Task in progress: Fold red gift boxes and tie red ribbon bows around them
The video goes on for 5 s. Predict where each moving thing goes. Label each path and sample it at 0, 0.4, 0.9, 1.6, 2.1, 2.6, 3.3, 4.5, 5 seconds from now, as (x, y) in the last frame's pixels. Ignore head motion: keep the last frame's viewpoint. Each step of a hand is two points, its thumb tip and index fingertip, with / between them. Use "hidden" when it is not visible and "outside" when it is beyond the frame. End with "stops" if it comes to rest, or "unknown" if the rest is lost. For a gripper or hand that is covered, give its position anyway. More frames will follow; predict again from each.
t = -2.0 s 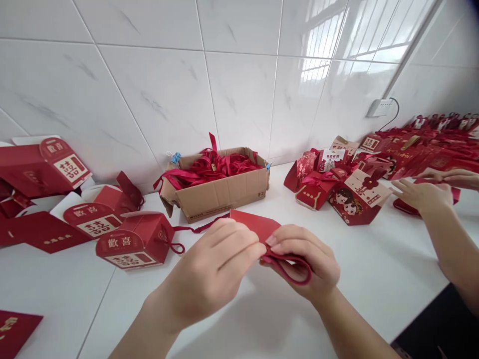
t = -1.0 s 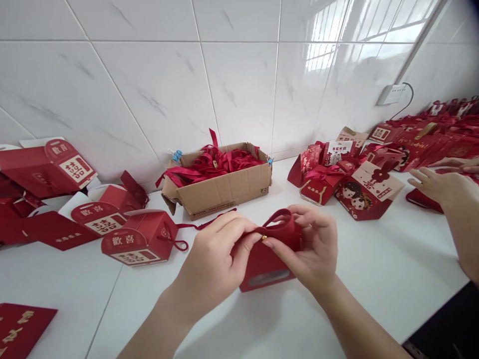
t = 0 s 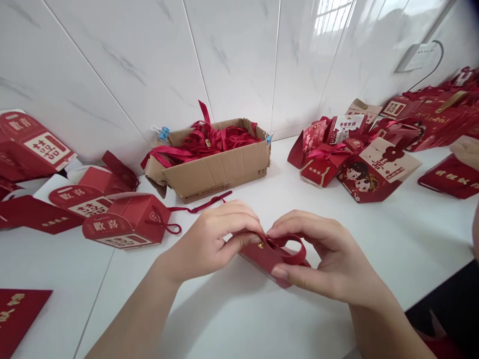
red gift box with window and strap handle: (271, 258) (261, 263) (258, 262) (275, 264) (277, 268) (278, 265) (278, 261) (266, 250) (266, 246)
left hand: (254, 237)/(267, 243) (248, 241)/(259, 250) (255, 259)/(261, 255) (259, 266)/(266, 263) (264, 269)/(268, 261) (265, 269)/(267, 259) (270, 270)/(273, 256) (258, 257)/(266, 265) (253, 258)/(262, 269)
right hand: (275, 273)/(268, 238) (263, 280)/(261, 243) (267, 259)/(263, 255) (277, 266)/(259, 249) (274, 270)/(273, 261) (288, 275)/(275, 251) (278, 264)/(267, 264) (276, 277)/(270, 264) (273, 274)/(265, 256)

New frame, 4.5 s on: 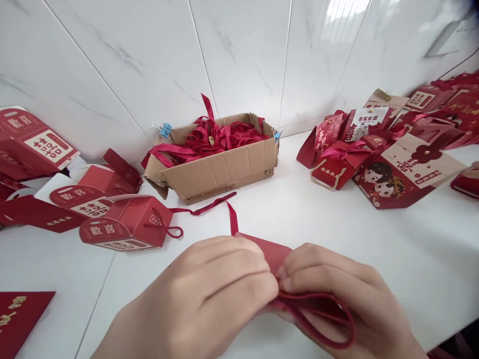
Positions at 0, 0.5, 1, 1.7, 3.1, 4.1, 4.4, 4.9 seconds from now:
red gift box with window and strap handle: (277, 277) (277, 273) (282, 269) (282, 266) (279, 264) (267, 277) (265, 278) (263, 291)
left hand: (268, 290)/(277, 301) (261, 292)/(272, 306) (261, 271)/(270, 283) (262, 273)/(282, 266) (275, 286)/(276, 290) (258, 238)/(264, 230) (267, 246)/(273, 227) (267, 245)/(268, 227)
right hand: (289, 312)/(283, 300) (286, 309)/(276, 290) (278, 281)/(276, 273) (282, 274)/(280, 281) (291, 290)/(286, 287) (276, 250)/(278, 229) (276, 254)/(277, 228) (272, 263)/(269, 250)

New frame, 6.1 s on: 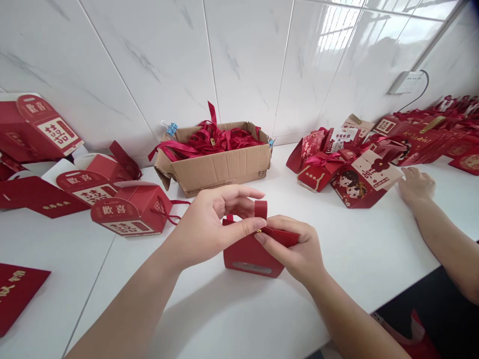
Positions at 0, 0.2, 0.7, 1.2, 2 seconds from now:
left hand: (267, 224)/(267, 200) (264, 219)/(264, 207) (261, 220)/(263, 205) (262, 220)/(265, 207) (262, 214)/(262, 192)
right hand: (259, 236)/(255, 236) (258, 239)/(256, 240) (264, 230)/(264, 226) (266, 229)/(267, 227) (269, 221)/(271, 218)

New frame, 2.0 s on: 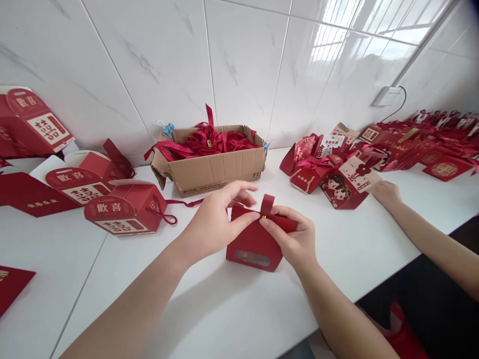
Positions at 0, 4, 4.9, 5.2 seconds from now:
red gift box with window and strap handle: (256, 240) (340, 198) stops
small red gift box with rounded flaps and cord: (127, 209) (220, 262) (229, 261) (227, 258)
red satin ribbon: hidden (349, 328) (277, 281) (274, 280)
left hand: (257, 211)/(258, 192) (224, 270)/(217, 228) (225, 263)/(215, 239) (223, 269)/(208, 252)
right hand: (263, 219)/(265, 217) (386, 155)/(371, 169) (256, 229)/(262, 223) (256, 229)/(263, 224)

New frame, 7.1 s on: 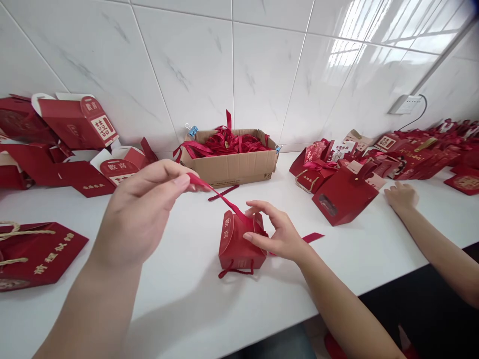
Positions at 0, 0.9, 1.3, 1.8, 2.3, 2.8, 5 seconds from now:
red satin ribbon: (239, 212) (257, 233) (256, 238) (256, 237) (258, 238) (265, 243) hidden
left hand: (186, 177)/(199, 184) (231, 235)/(207, 247) (229, 236)/(206, 251) (218, 223)/(209, 236) (226, 218)/(213, 234) (215, 201)/(209, 218) unknown
right hand: (245, 239)/(245, 206) (244, 211)/(251, 218) (237, 220)/(241, 226) (239, 219)/(242, 225) (238, 221)/(242, 226) (219, 235)/(219, 213) (272, 274)/(265, 282)

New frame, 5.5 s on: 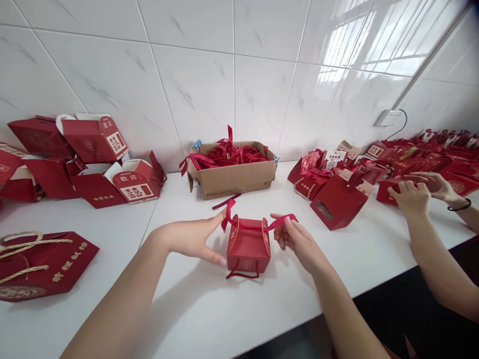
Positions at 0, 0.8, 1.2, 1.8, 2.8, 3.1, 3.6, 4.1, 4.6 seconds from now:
red satin ribbon: (251, 227) (249, 220) (249, 215) (256, 217) (262, 184) (258, 183) (265, 190) (265, 200) (271, 194)
left hand: (227, 261)/(233, 213) (229, 155)/(233, 155) (244, 162)/(246, 161) (254, 170)/(252, 174) (266, 175)/(260, 162) (255, 162)/(250, 167) (257, 195)/(245, 212) (263, 185)/(272, 189) (268, 192)/(268, 178)
right hand: (285, 216)/(270, 217) (263, 164)/(249, 180) (273, 158)/(253, 167) (282, 153)/(262, 163) (269, 160)/(274, 199) (260, 164)/(264, 205) (264, 166)/(255, 198) (278, 195)/(262, 198) (278, 185)/(274, 187)

